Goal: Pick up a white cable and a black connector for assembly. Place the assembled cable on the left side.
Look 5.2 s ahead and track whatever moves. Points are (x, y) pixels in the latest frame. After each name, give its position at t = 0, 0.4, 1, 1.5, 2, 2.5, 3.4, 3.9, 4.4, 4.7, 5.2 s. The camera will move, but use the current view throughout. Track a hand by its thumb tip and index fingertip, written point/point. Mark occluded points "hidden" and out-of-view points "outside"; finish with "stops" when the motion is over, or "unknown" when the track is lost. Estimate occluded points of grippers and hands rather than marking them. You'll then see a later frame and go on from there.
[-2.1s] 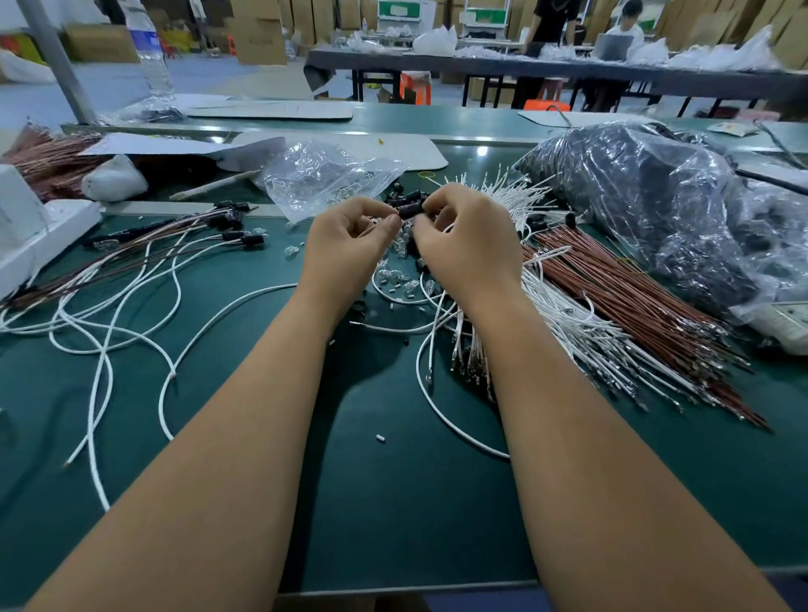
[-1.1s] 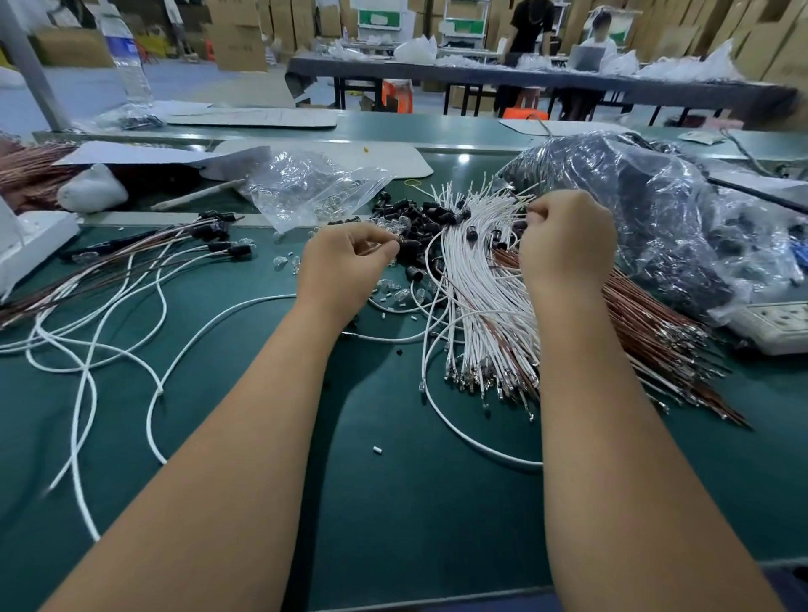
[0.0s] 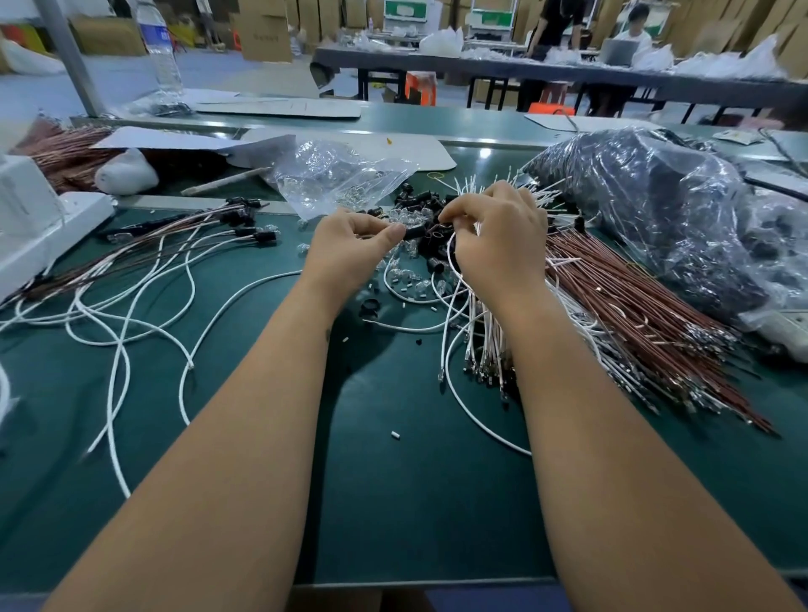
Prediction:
white cable: (221, 310) (224, 313) (226, 312) (227, 309) (214, 294) (219, 291) (225, 315) stops
black cylindrical connector: (414, 232) (420, 232) (425, 237) (414, 231) (418, 227) (400, 217) (422, 226) (420, 216) (418, 217) (413, 219) (404, 223)
brown wire: hidden hidden hidden hidden (386, 230) (273, 280) (274, 295) stops
left hand: (405, 223)/(400, 235) (411, 225)/(407, 235) (414, 234)/(410, 240) (407, 238)/(409, 232) (390, 229)/(395, 207) (385, 224)/(391, 231) (407, 235)/(413, 244) (407, 224)/(407, 237) (414, 234)/(412, 233) (424, 233)/(416, 236) (418, 243)/(411, 246)
right hand: (463, 212)/(439, 211) (469, 228)/(435, 209) (464, 226)/(436, 187) (426, 234)/(416, 220) (429, 226)/(422, 222) (445, 219)/(437, 217) (438, 214)/(434, 219) (435, 212)/(430, 215) (427, 220)/(427, 223) (413, 226)/(414, 224) (412, 237)/(413, 236)

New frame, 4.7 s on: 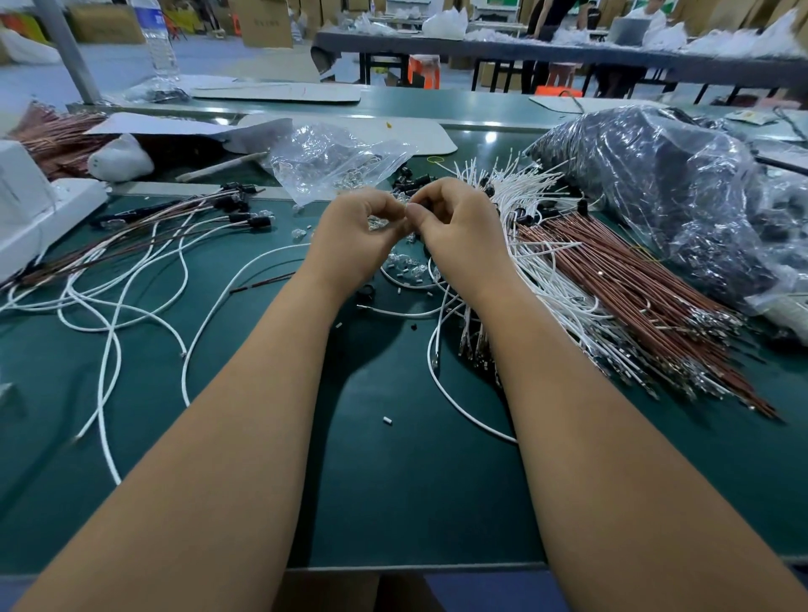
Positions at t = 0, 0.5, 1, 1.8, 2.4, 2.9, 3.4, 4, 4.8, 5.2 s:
white cable: (217, 300) (217, 302) (224, 312) (214, 304) (220, 301) (219, 307) (221, 307) (239, 312) (215, 307) (214, 306)
black cylindrical connector: (408, 201) (399, 205) (391, 209) (411, 203) (415, 200) (425, 191) (401, 199) (399, 202) (419, 196) hidden
brown wire: (266, 280) (266, 281) (270, 273) (277, 262) (267, 279) (264, 288) (269, 267) (270, 260) (271, 251) (267, 266)
left hand: (420, 215)/(412, 219) (414, 226)/(407, 230) (386, 225)/(401, 194) (406, 221)/(403, 222) (405, 220)/(403, 220) (401, 222)/(398, 219) (392, 209)/(397, 196) (401, 220)/(408, 203) (404, 214)/(403, 207) (401, 219)/(400, 220)
right hand: (409, 208)/(410, 206) (408, 219)/(409, 219) (390, 233)/(383, 202) (407, 214)/(410, 205) (410, 214)/(411, 201) (422, 196)/(424, 189) (394, 216)/(401, 198) (392, 220)/(400, 201) (408, 203)/(415, 202) (404, 213)/(412, 211)

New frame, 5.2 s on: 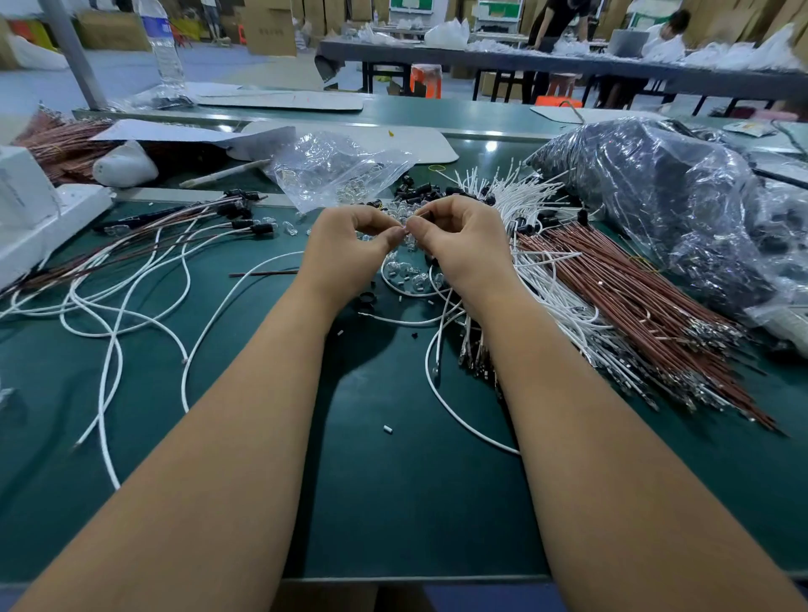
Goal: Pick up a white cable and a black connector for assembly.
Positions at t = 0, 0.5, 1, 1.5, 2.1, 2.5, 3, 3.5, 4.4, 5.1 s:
brown wire: (269, 273) (270, 274) (269, 276) (269, 283) (272, 284) (268, 283) (277, 269) (274, 273) (265, 283) (270, 256)
right hand: (406, 222)/(413, 220) (404, 236)/(411, 234) (404, 231)/(411, 233) (408, 228)/(412, 227) (412, 217)/(416, 215) (423, 218)/(421, 209) (433, 209)/(436, 202) (426, 212)/(425, 215) (405, 222)/(421, 218) (398, 218)/(406, 215)

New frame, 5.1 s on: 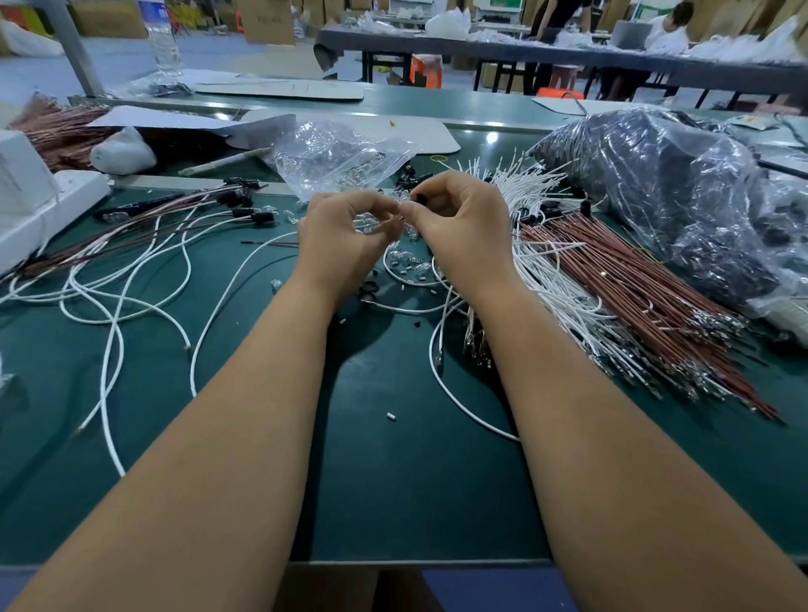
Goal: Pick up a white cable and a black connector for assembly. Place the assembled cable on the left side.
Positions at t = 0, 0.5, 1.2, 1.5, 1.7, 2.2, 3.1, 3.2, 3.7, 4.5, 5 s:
white cable: (220, 300) (230, 302) (235, 304) (220, 301) (209, 284) (224, 303) (225, 294) (225, 295) (214, 287) (210, 295) (209, 293)
black cylindrical connector: (420, 199) (385, 196) (389, 193) (404, 202) (418, 208) (423, 206) (432, 204) (429, 205) (415, 210) (414, 204) (410, 201)
brown wire: (273, 244) (279, 239) (287, 232) stops
left hand: (405, 220)/(405, 215) (385, 210)/(388, 200) (392, 209)/(393, 199) (399, 218)/(399, 217) (398, 219)/(398, 218) (399, 218)/(401, 225) (400, 215)/(405, 214) (405, 216)/(407, 214) (404, 217)/(404, 217) (405, 212)/(403, 215) (401, 211)/(398, 215)
right hand: (402, 206)/(410, 203) (404, 251)/(397, 243) (418, 194)/(428, 199) (409, 213)/(401, 202) (403, 215)/(404, 216) (412, 212)/(410, 224) (417, 209)/(416, 221) (413, 212)/(414, 224) (433, 202)/(431, 205) (433, 199)/(422, 193) (422, 209)/(415, 196)

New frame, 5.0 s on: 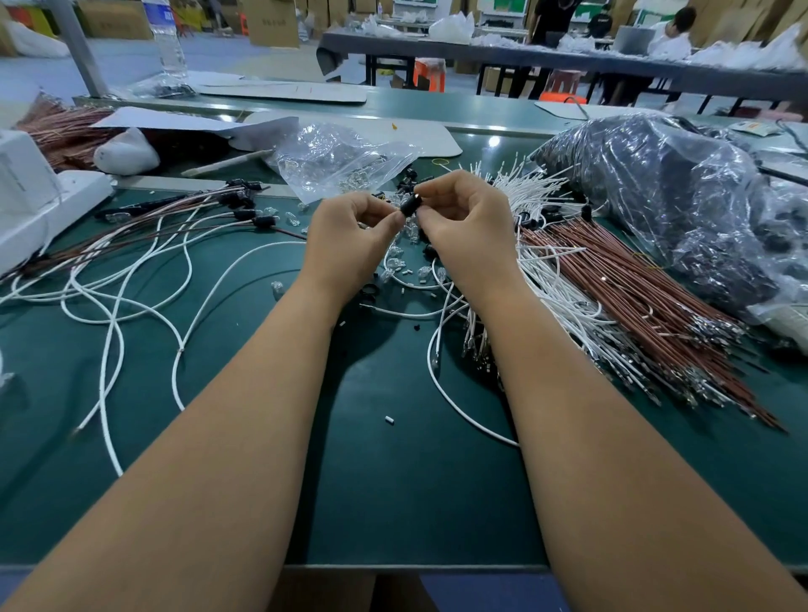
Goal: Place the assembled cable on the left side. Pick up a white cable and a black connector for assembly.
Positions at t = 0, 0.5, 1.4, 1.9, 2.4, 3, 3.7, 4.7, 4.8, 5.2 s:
white cable: (210, 294) (211, 291) (215, 288) (224, 303) (214, 291) (212, 290) (215, 287) (220, 293) (219, 293) (210, 296)
black cylindrical connector: (410, 204) (421, 203) (382, 179) (386, 185) (392, 190) (410, 213) (414, 222) (408, 231) (407, 227) (391, 209)
brown wire: (290, 233) (300, 235) hidden hidden hidden (303, 218) (303, 215) stops
left hand: (402, 214)/(399, 218) (411, 224)/(406, 231) (373, 198)/(386, 193) (392, 196)/(399, 196) (383, 208)/(394, 208) (397, 223)/(405, 231) (405, 228)/(404, 234) (400, 238)/(398, 242) (400, 231)/(399, 237) (383, 217)/(389, 220)
right hand: (423, 213)/(416, 199) (416, 213)/(420, 192) (418, 230)/(400, 220) (409, 253)/(400, 245) (433, 195)/(437, 185) (435, 205)/(426, 200) (434, 219)/(425, 218) (424, 221)/(417, 223) (423, 218)/(416, 220) (474, 179)/(462, 178)

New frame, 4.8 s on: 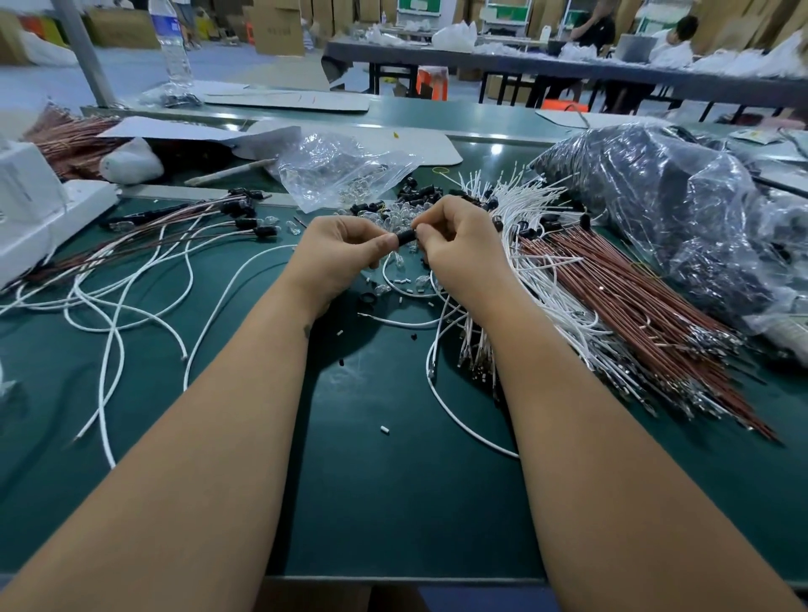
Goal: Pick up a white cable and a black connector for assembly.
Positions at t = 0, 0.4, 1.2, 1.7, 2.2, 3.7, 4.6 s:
white cable: (218, 302) (209, 305) (219, 297) (218, 288) (219, 287) (208, 299) (205, 312)
black cylindrical connector: (405, 236) (389, 218) hidden hidden (403, 230) (409, 227) (410, 221)
left hand: (398, 240)/(397, 246) (382, 226)/(388, 229) (395, 236)/(395, 236) (394, 239)/(394, 234) (386, 233)/(390, 230) (398, 237)/(396, 236) (411, 229)/(408, 216)
right hand: (421, 227)/(414, 230) (471, 189)/(460, 188) (406, 229)/(403, 229) (405, 231)/(405, 227) (423, 225)/(418, 221) (424, 218)/(417, 209) (425, 214)/(419, 208)

